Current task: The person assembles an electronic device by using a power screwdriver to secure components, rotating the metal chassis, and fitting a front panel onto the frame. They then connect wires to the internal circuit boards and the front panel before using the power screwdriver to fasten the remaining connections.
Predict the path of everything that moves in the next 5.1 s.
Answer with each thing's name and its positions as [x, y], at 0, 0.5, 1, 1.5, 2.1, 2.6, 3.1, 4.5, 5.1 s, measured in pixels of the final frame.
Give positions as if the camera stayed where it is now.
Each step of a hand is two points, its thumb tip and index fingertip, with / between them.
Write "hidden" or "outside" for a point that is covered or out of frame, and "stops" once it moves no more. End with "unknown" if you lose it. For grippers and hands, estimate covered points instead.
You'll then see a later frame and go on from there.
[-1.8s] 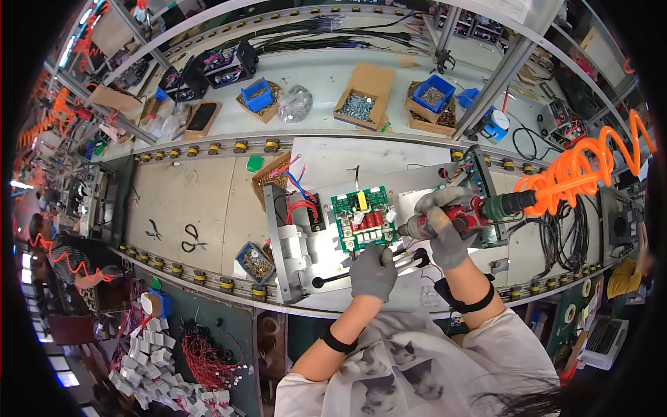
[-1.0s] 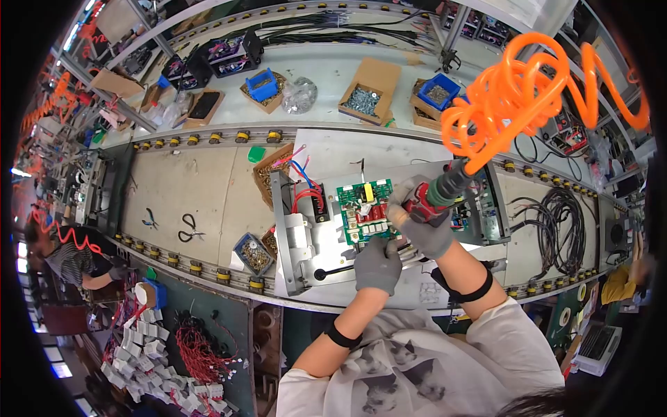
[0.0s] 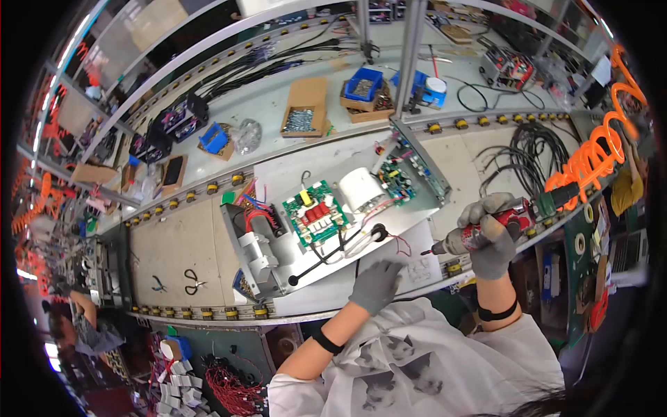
red and green power screwdriver: [505, 221] [542, 266] [455, 274] [383, 246] [422, 195] [430, 224] [418, 213] stops
left hand: [396, 279]/[401, 265] [381, 211]/[376, 208] [242, 192]/[236, 174] [226, 216]/[233, 235] [331, 324]/[329, 305] [322, 318]/[329, 309] [319, 322]/[326, 313] [330, 272]/[331, 265] [330, 272]/[327, 265]
right hand: [486, 223]/[492, 206] [525, 261]/[533, 252] [436, 274]/[443, 256] [370, 242]/[379, 233] [411, 195]/[414, 179] [419, 230]/[428, 221] [433, 234]/[433, 220] [328, 263]/[337, 260] [327, 274]/[335, 271]

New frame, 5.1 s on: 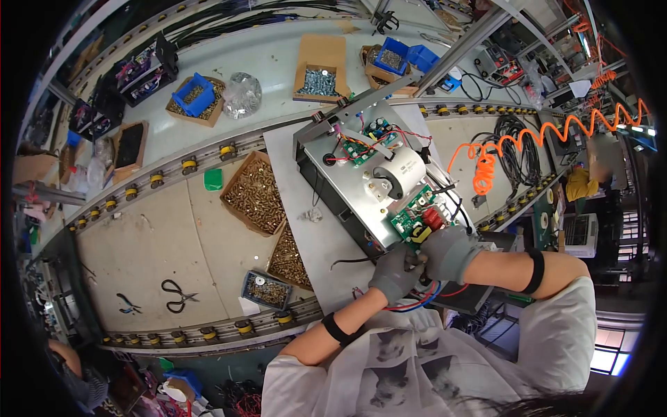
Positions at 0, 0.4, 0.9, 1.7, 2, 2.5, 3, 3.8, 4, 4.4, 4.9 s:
white-sleeved wire bundle: [365, 142] [365, 142] [365, 142] [365, 142] [365, 142] [361, 158] [367, 148] [360, 152] [356, 159] [349, 162] [359, 160]
left hand: [423, 265]/[414, 258] [409, 252]/[406, 242] [405, 245]/[394, 221] [409, 251]/[401, 229] [402, 248]/[395, 226] [337, 170]/[331, 153] [329, 188]/[320, 184] [329, 170]/[325, 168] [341, 173]/[335, 170] [345, 184]/[340, 177] [347, 156]/[334, 145]
right hand: [431, 268]/[435, 263] [453, 214]/[442, 202] [417, 227]/[421, 225] [408, 230]/[405, 221] [410, 227]/[409, 221] [395, 174]/[396, 162] [447, 143]/[444, 138] [363, 144]/[354, 142] [337, 152]/[347, 145] [333, 157]/[346, 151] [378, 108]/[382, 113]

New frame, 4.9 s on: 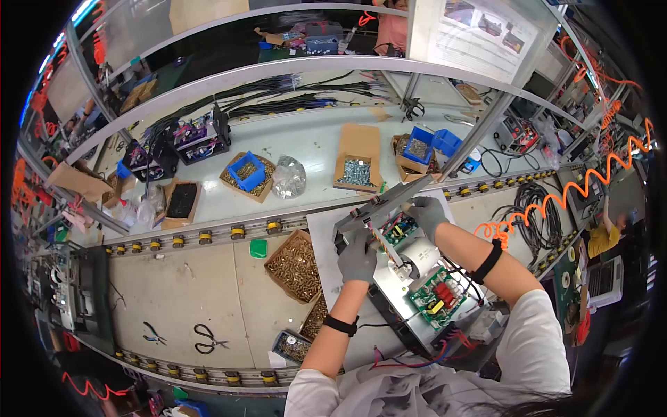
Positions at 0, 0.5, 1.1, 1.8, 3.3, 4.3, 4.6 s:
left hand: [377, 243]/[367, 233] [366, 236]/[363, 232] [367, 240]/[364, 239] [368, 227]/[372, 206] [374, 220]/[373, 210] [375, 220]/[377, 205] [381, 220]/[379, 206]
right hand: [402, 203]/[406, 206] [401, 208]/[409, 208] [397, 214]/[406, 212] [391, 215]/[398, 210] [382, 214]/[387, 196] [387, 214]/[396, 211] [387, 212]/[399, 209]

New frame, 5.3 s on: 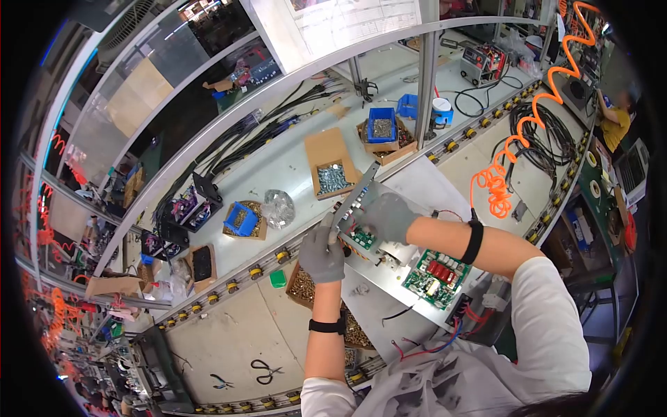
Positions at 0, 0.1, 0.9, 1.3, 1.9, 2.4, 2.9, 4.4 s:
metal chassis with circuit boards: [412, 266] [411, 267] [409, 263] [410, 265] [409, 266] [410, 265] [414, 255] [423, 251]
left hand: [332, 228]/[329, 215] [332, 229]/[329, 216] [348, 225]/[349, 215] [347, 223]/[351, 209] [338, 223]/[337, 210] [338, 224]/[336, 212] [328, 250]/[311, 237] [369, 303]/[362, 297]
right hand: [374, 231]/[376, 227] [365, 232]/[350, 230] [356, 224]/[358, 220] [358, 214]/[360, 210] [361, 217]/[365, 214] [362, 210]/[361, 201] [443, 236]/[444, 224] [518, 245]/[504, 227]

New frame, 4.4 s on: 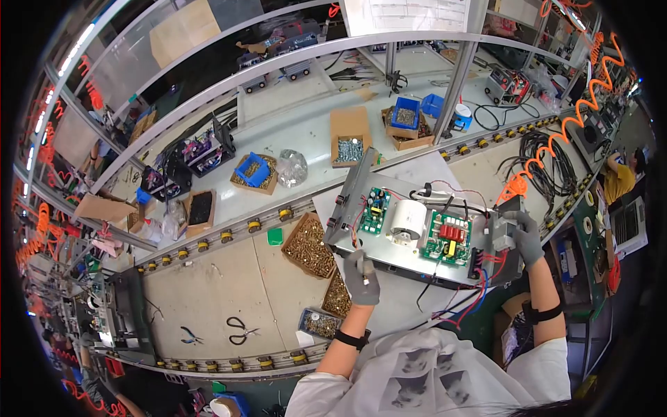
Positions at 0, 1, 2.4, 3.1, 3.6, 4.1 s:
metal chassis with circuit boards: [425, 231] [431, 231] [447, 224] [418, 232] stops
left hand: [375, 261]/[369, 254] [362, 288]/[337, 283] [385, 236]/[382, 229] [363, 305]/[364, 300] [361, 278]/[359, 272] [364, 258]/[365, 255]
right hand: [516, 236]/[506, 217] [522, 245]/[524, 216] [527, 239]/[526, 211] [456, 263]/[454, 241] [373, 253]/[369, 245] [355, 243]/[363, 239]

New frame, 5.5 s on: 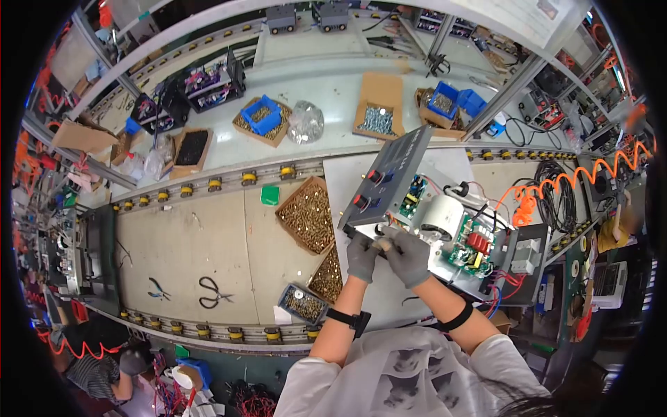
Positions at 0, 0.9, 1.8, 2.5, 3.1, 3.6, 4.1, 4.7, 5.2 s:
metal chassis with circuit boards: [446, 229] [474, 234] [457, 231] [459, 233] [469, 237] [465, 234] [459, 234] stops
left hand: [381, 243]/[375, 228] [397, 254]/[383, 243] [377, 235]/[379, 216] [387, 226]/[375, 217] [387, 227]/[366, 218] [393, 229]/[383, 219] [409, 212]/[395, 202] [409, 217]/[398, 215] [408, 229]/[393, 215]
right hand: [383, 240]/[389, 233] [415, 245]/[421, 243] [401, 218]/[393, 207] [405, 198]/[409, 199] [394, 195]/[396, 193] [391, 191]/[397, 189] [413, 214]/[413, 203] [409, 222]/[408, 216] [403, 204]/[404, 203]

